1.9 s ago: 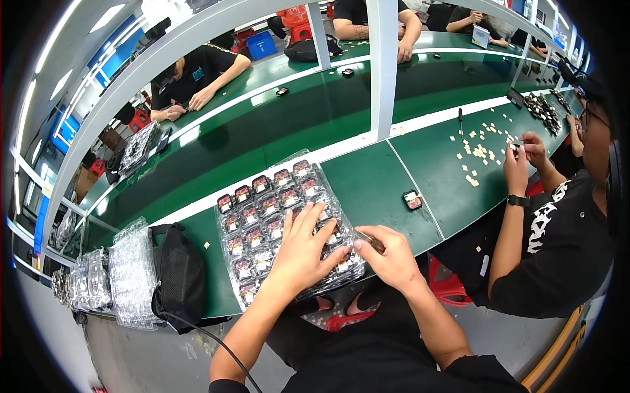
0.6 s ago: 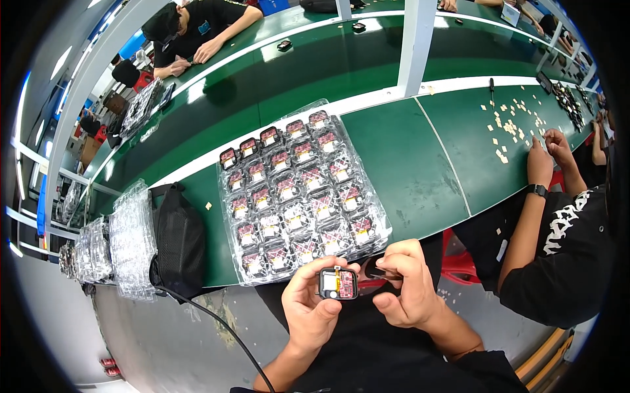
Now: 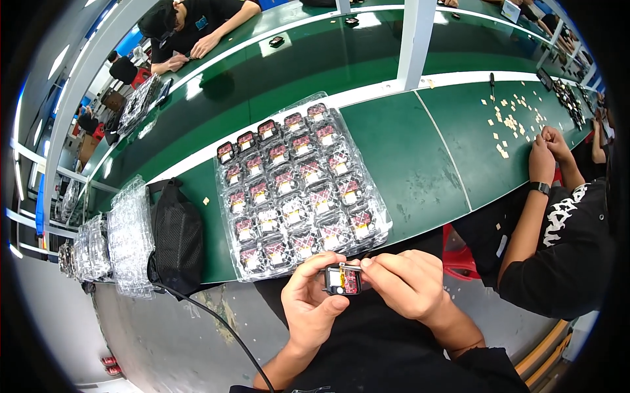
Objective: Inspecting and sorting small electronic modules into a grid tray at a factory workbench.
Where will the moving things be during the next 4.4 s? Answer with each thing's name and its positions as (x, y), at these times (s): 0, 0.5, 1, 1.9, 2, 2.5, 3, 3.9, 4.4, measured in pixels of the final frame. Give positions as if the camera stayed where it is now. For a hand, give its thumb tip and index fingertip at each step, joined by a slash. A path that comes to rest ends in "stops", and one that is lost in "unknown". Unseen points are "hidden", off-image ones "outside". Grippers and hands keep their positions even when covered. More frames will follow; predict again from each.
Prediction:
metal tweezers: (355, 266) (357, 267) (359, 269) (355, 270) (354, 270) (353, 268) (414, 192) (402, 192) (400, 193)
black module with red circuit board: (343, 280) (345, 281) (346, 282) (341, 283) (340, 282) (342, 280) (301, 259) (295, 116) (298, 118)
left hand: (343, 304)/(329, 255) (346, 304)/(333, 257) (350, 305)/(336, 256) (349, 302)/(331, 256) (348, 301)/(330, 256) (350, 299)/(331, 254) (322, 276)/(292, 230) (306, 141)/(294, 124) (301, 143)/(293, 124)
right hand: (366, 273)/(370, 264) (370, 274)/(368, 262) (365, 276)/(366, 263) (366, 274)/(364, 263) (368, 274)/(364, 263) (372, 276)/(364, 262) (409, 196)/(411, 188) (401, 194)/(403, 185) (401, 197)/(402, 189)

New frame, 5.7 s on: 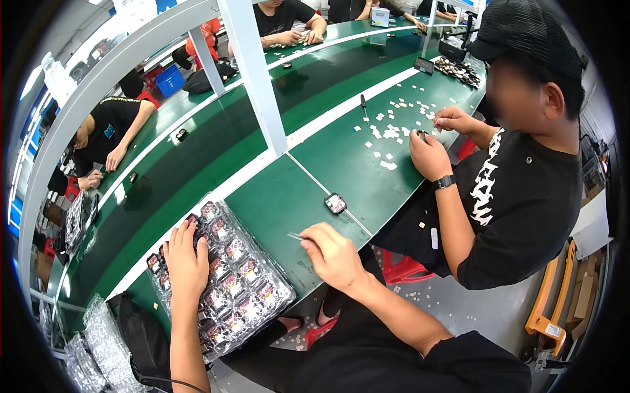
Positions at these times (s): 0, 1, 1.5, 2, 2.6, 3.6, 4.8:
metal tweezers: (298, 238) (308, 311) (310, 306) (318, 303) (314, 307) (309, 312) (350, 301)
black module with red circuit board: (335, 203) (287, 317) (300, 321) (303, 313) (302, 315) (292, 320) (255, 341)
left hand: (201, 241)/(191, 226) (289, 332)/(268, 295) (316, 335)/(289, 297) (319, 333)/(288, 294) (317, 336)/(289, 297) (311, 340)/(285, 302) (288, 352)/(263, 321)
right hand: (306, 241)/(307, 233) (299, 328)/(305, 307) (311, 311)/(311, 299) (319, 307)/(319, 296) (321, 310)/(320, 298) (315, 314)/(314, 304) (348, 306)/(350, 299)

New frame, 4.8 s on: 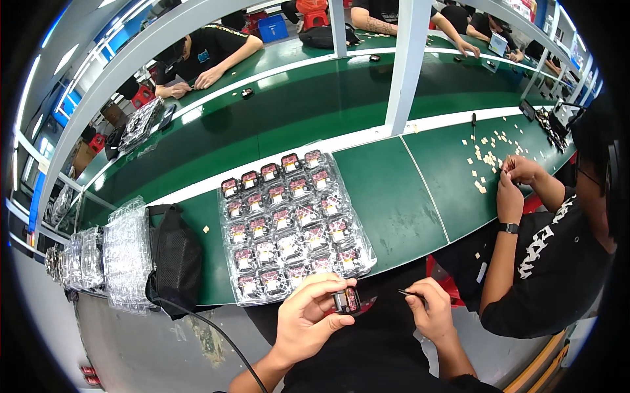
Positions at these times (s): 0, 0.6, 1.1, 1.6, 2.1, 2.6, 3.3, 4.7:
metal tweezers: (409, 294) (417, 306) (422, 312) (418, 259) (398, 210) (401, 263) (364, 292) (357, 295)
black module with red circuit board: (346, 301) (314, 158) (316, 154) (311, 155) stops
black module with red circuit board: hidden hidden hidden (417, 216) (402, 209) (386, 249) (343, 301) (346, 302)
left hand: (355, 321)/(345, 283) (327, 168)/(314, 160) (332, 168)/(321, 161) (327, 173)/(315, 156) (363, 278)/(364, 253) (346, 304)/(348, 280) (342, 316)/(339, 279) (351, 319)/(337, 284)
right hand: (405, 298)/(410, 292) (438, 320)/(441, 318) (422, 315)/(425, 312) (407, 260)/(415, 252) (395, 217)/(409, 212) (380, 264)/(399, 256) (367, 306)/(371, 285) (368, 300)/(366, 290)

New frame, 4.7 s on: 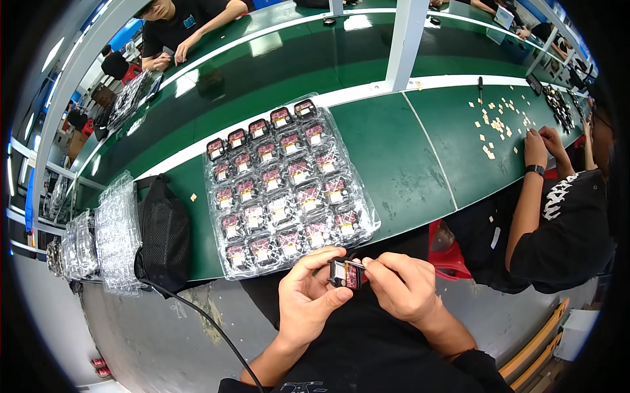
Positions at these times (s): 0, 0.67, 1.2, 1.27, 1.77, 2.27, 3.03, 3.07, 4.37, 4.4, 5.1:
metal tweezers: (358, 265) (405, 181) (391, 174) (390, 174) (442, 141) (411, 99) (397, 107) stops
black module with red circuit board: (345, 274) (216, 183) (216, 171) (212, 172) hidden hidden hidden hidden hidden hidden (211, 171)
left hand: (352, 293)/(335, 252) (229, 187)/(208, 179) (215, 181)/(210, 182) (211, 182)/(204, 187) (212, 175)/(207, 174) (206, 170)/(203, 163) (208, 176)/(200, 167) (208, 177)/(200, 167) (197, 184)/(200, 171) (197, 185)/(201, 172) (204, 181)/(207, 167)
right hand: (370, 270)/(369, 259) (408, 185)/(407, 179) (399, 180)/(398, 175) (396, 179)/(395, 174) (445, 153)/(436, 148) (419, 111)/(416, 102) (404, 118)/(401, 110) stops

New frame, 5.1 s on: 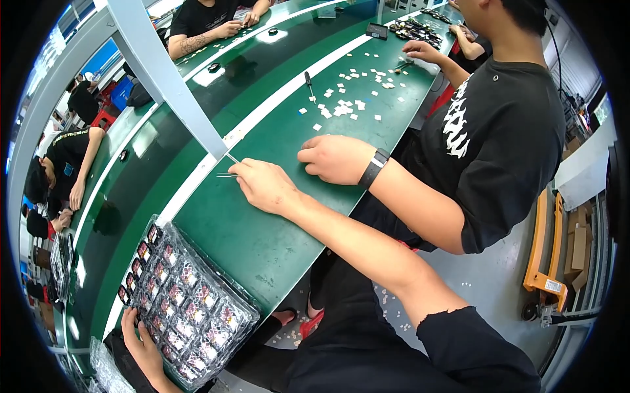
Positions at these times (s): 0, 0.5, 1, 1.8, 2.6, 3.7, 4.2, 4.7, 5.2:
metal tweezers: (227, 175) (229, 174) (228, 176) (223, 187) (278, 251) (258, 244) (272, 239) (253, 159) (221, 265)
left hand: (138, 324)/(133, 312) (117, 337)/(111, 327) (126, 345)/(123, 334) (129, 344)/(129, 333) (133, 344)/(135, 332) stops
right hand: (241, 179)/(235, 173) (244, 178)/(237, 173) (241, 180)/(236, 174) (239, 191)/(230, 185) (295, 258)/(286, 249) (265, 261)/(262, 234) (288, 254)/(280, 235) (282, 190)/(272, 166) (241, 278)/(232, 268)

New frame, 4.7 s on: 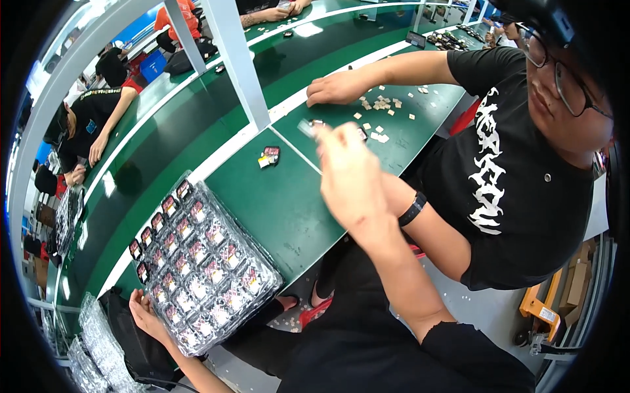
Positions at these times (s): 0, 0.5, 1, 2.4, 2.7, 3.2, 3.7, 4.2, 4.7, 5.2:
metal tweezers: (308, 129) (259, 223) (303, 186) (253, 176) (246, 183) (283, 208) (283, 214) (287, 225) (289, 231) (293, 197)
black module with dangling battery: (270, 156) (270, 156) (270, 156) (255, 156) (244, 153) stops
black module with dangling battery: hidden (342, 191) (312, 162) hidden (263, 155) stops
black module with dangling battery: hidden (317, 129) (317, 129) (277, 142) stops
left hand: (131, 299)/(136, 287) (134, 299)/(139, 286) (120, 270)/(126, 258) (121, 272)/(126, 261) stops
right hand: (330, 162)/(325, 138) (277, 239)/(270, 228) (320, 195)/(317, 185) (263, 179)/(264, 175) (259, 188)/(260, 182) (294, 213)/(297, 206) (293, 219)/(296, 211) (296, 230)/(295, 219) (296, 232)/(295, 226) (298, 202)/(298, 196)

